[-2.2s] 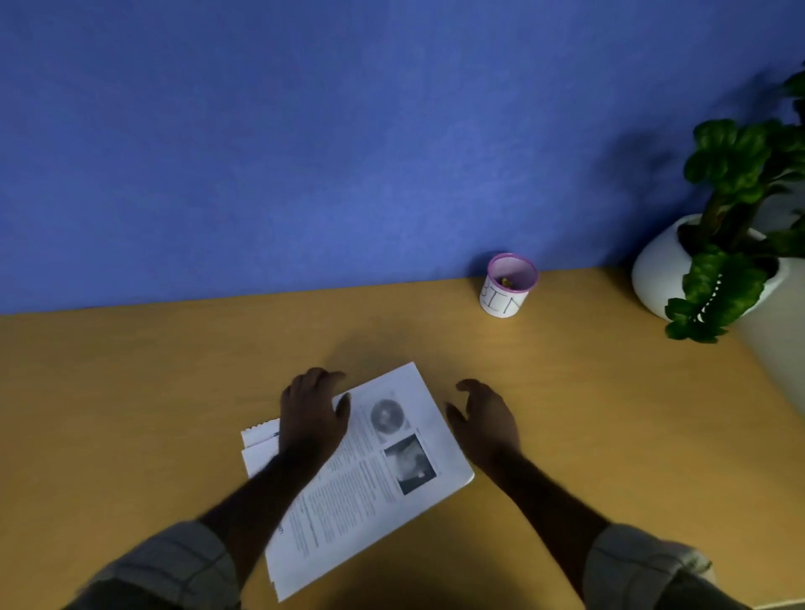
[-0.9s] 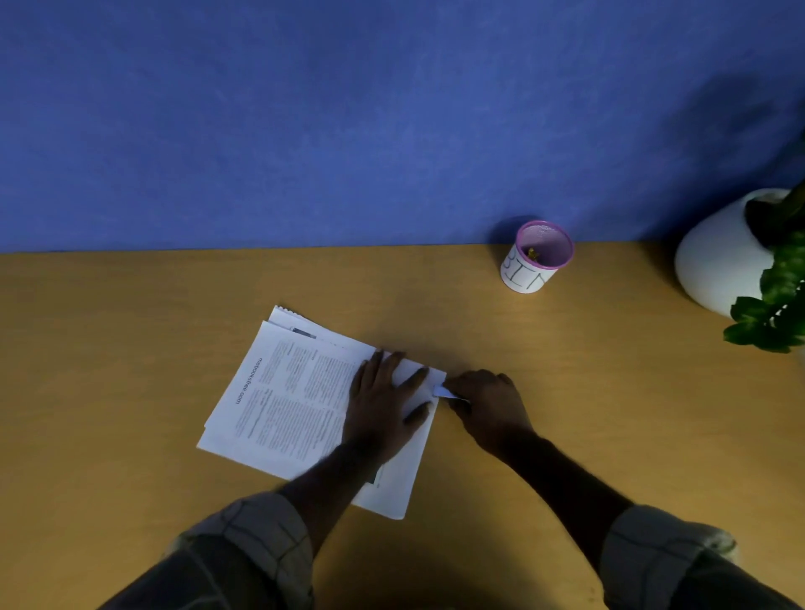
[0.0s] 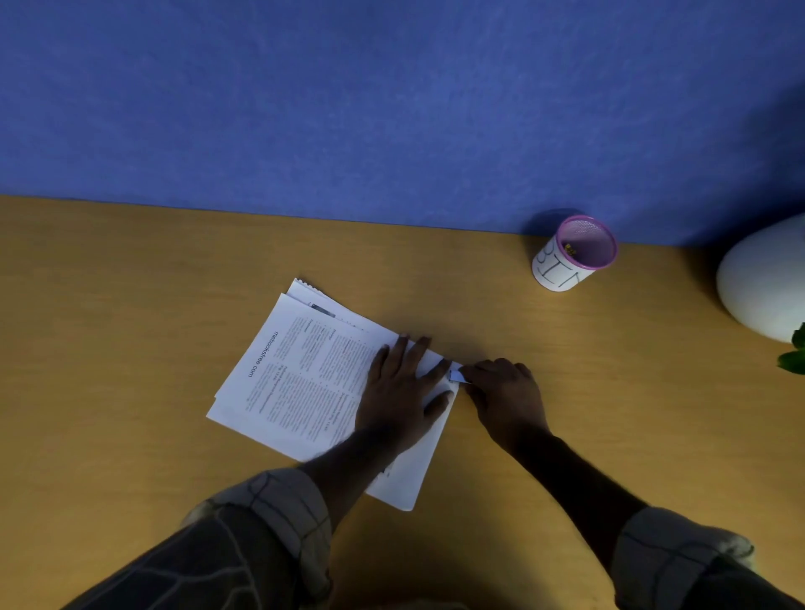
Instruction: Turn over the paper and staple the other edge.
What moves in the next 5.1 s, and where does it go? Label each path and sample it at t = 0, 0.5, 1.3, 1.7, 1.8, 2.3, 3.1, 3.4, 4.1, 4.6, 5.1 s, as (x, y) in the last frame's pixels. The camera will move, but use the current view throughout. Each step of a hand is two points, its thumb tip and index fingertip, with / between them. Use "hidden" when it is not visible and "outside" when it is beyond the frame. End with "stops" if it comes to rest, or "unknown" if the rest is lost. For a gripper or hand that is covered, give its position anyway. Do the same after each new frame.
small blue and pink stapler: (467, 379) (463, 378) (467, 380) (466, 383) (463, 384) (476, 382) (464, 380) (468, 382) (485, 377) (475, 374) (471, 370)
right hand: (471, 389)/(463, 376) (468, 386)/(459, 373) (464, 383)/(459, 368) (463, 389)/(459, 376) (461, 389)/(457, 378) (478, 387)/(473, 375) (454, 373)/(460, 383) (457, 372)/(462, 381) (474, 369)/(478, 372) (478, 381)/(473, 367) (466, 373)/(458, 364)

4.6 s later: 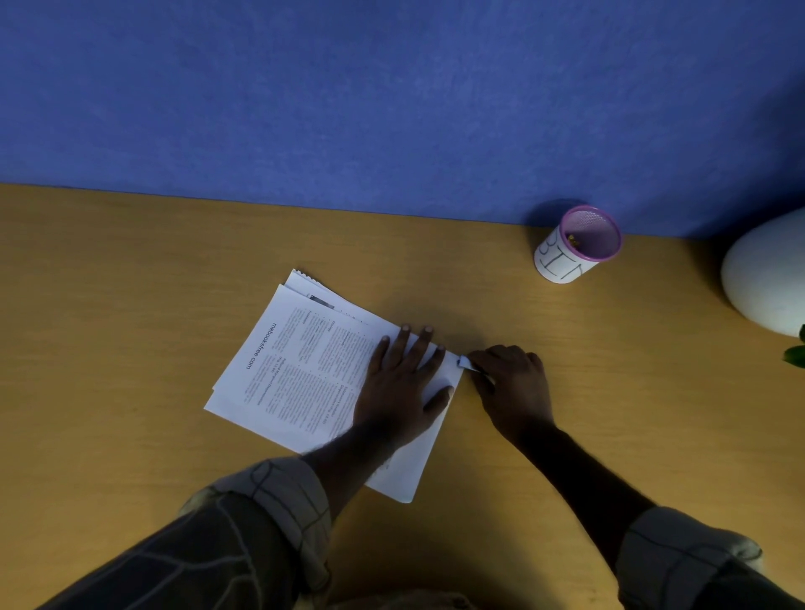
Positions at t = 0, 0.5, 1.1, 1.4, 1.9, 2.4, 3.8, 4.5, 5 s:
small blue and pink stapler: (475, 367) (472, 363) (473, 359) (475, 361) (490, 366) (514, 377) stops
left hand: (446, 387)/(436, 346) (445, 388)/(437, 347) (445, 387)/(437, 346) (445, 387)/(438, 346) (447, 385)/(426, 335) (447, 387)/(429, 340) (446, 388)/(435, 360) (441, 387)/(431, 367) (444, 387)/(435, 371)
right hand: (479, 374)/(474, 360) (466, 366)/(458, 356) (457, 362)/(451, 351) (461, 361)/(454, 352) (480, 370)/(475, 351) (444, 364)/(451, 366) (454, 364)/(461, 365) (552, 275)/(548, 274) (628, 211)/(618, 219)

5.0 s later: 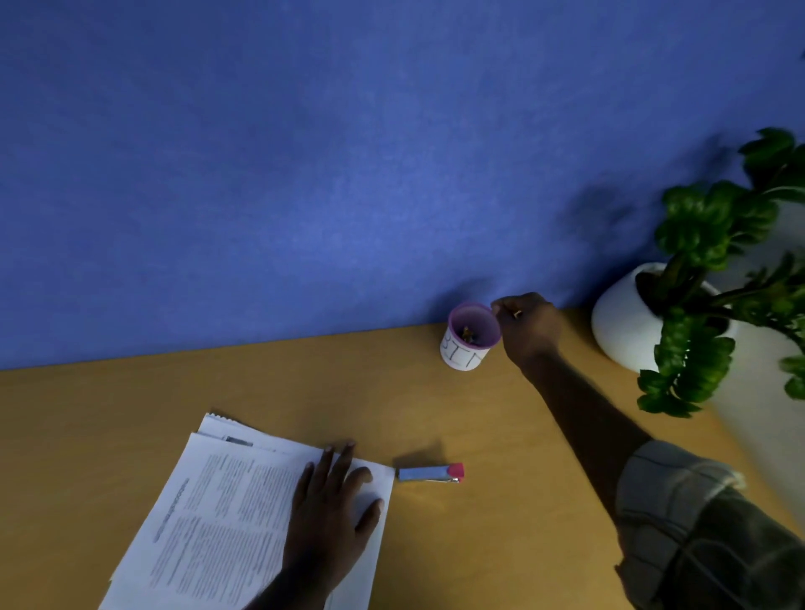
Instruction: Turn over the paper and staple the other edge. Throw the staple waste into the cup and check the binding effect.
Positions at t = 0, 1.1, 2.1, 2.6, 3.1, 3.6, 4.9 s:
stack of printed papers: (249, 531) (268, 537) (343, 484) (353, 517) (319, 448) (322, 424) (350, 424)
left hand: (376, 504)/(366, 487) (332, 499)/(347, 440) (299, 432)/(290, 377) (312, 475)/(304, 446) (270, 439)/(267, 413) (258, 433)/(264, 419) (267, 456)/(269, 432)
right hand: (494, 305)/(490, 311) (457, 380)/(453, 374) (412, 480)/(400, 420) (403, 493)/(403, 472) (425, 476)/(434, 442) (413, 458)/(402, 421) (432, 469)/(430, 432)

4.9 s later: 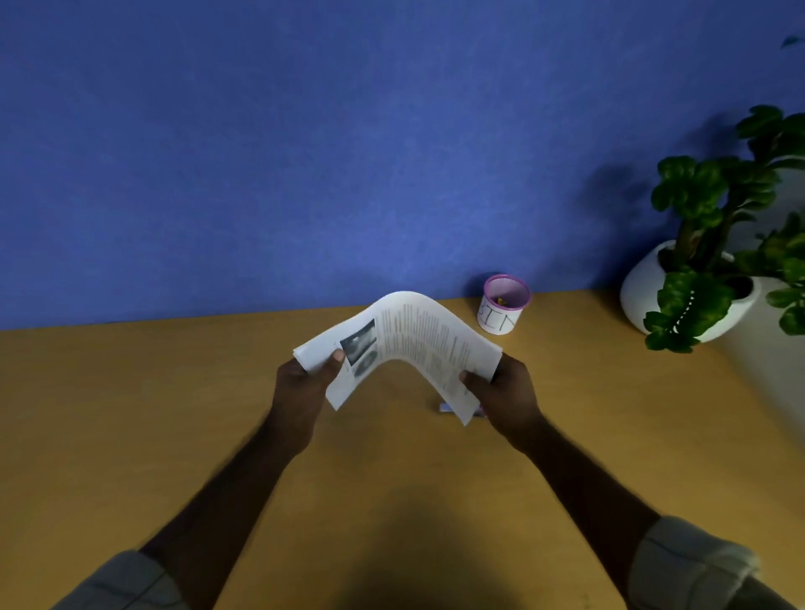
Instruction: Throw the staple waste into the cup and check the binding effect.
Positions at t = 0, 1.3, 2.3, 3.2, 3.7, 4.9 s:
stack of printed papers: (402, 335) (404, 375) (354, 363) (341, 363) (352, 355) (355, 366)
left hand: (342, 359)/(344, 344) (361, 307)/(364, 307) (327, 298)/(337, 296) (326, 298)/(338, 302) (345, 290)/(355, 297) (349, 291)/(356, 307)
right hand: (464, 380)/(463, 354) (415, 341)/(408, 330) (448, 357)/(446, 344) (455, 406)/(466, 394) (377, 301)/(373, 273) (395, 312)/(385, 303)

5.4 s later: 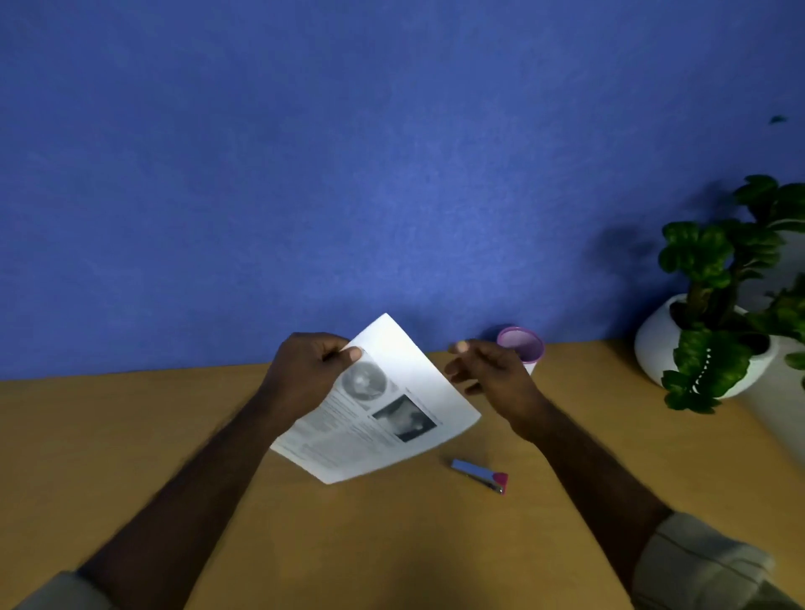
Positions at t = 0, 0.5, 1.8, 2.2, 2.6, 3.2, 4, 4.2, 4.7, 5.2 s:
stack of printed papers: (365, 413) (352, 419) (345, 430) (353, 420) (357, 399) (301, 340) (311, 323) (301, 323) (318, 324) (323, 325)
small blue and pink stapler: (479, 474) (469, 479) (478, 489) (478, 395) (445, 341) (500, 161) (486, 117) (491, 105) (491, 118) (529, 180)
left hand: (356, 345)/(349, 367) (346, 353)/(346, 373) (361, 365)/(358, 386) (360, 350)/(349, 378) (366, 322)/(342, 343) (342, 213)/(338, 232) (366, 181)/(374, 198) (372, 175)/(380, 194) (381, 182)/(389, 199) (373, 198)/(362, 219)
right hand: (463, 356)/(455, 362) (470, 483)/(476, 473) (465, 483)/(474, 469) (474, 378)/(471, 378) (442, 315)/(434, 326) (452, 235)/(443, 205) (425, 222)/(421, 194) (430, 216)/(425, 190) (418, 206)/(421, 206) (488, 230)/(494, 216)

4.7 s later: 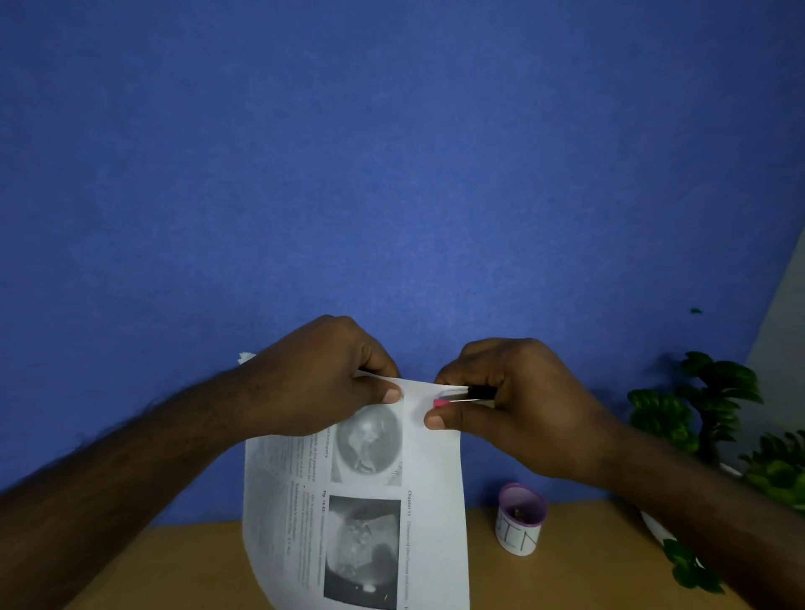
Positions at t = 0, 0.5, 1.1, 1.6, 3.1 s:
stack of printed papers: (347, 494) (346, 491) (359, 484) (371, 521) (394, 589)
small blue and pink stapler: (464, 395) (496, 392) (506, 598) outside hidden
left hand: (399, 385)/(403, 395) (391, 388)/(381, 401) (373, 407)/(377, 417) (349, 452)/(364, 460) (348, 598)/(350, 592)
right hand: (425, 415)/(426, 404) (476, 413)/(480, 399) (480, 586)/(500, 583) outside (439, 593)/(442, 588)

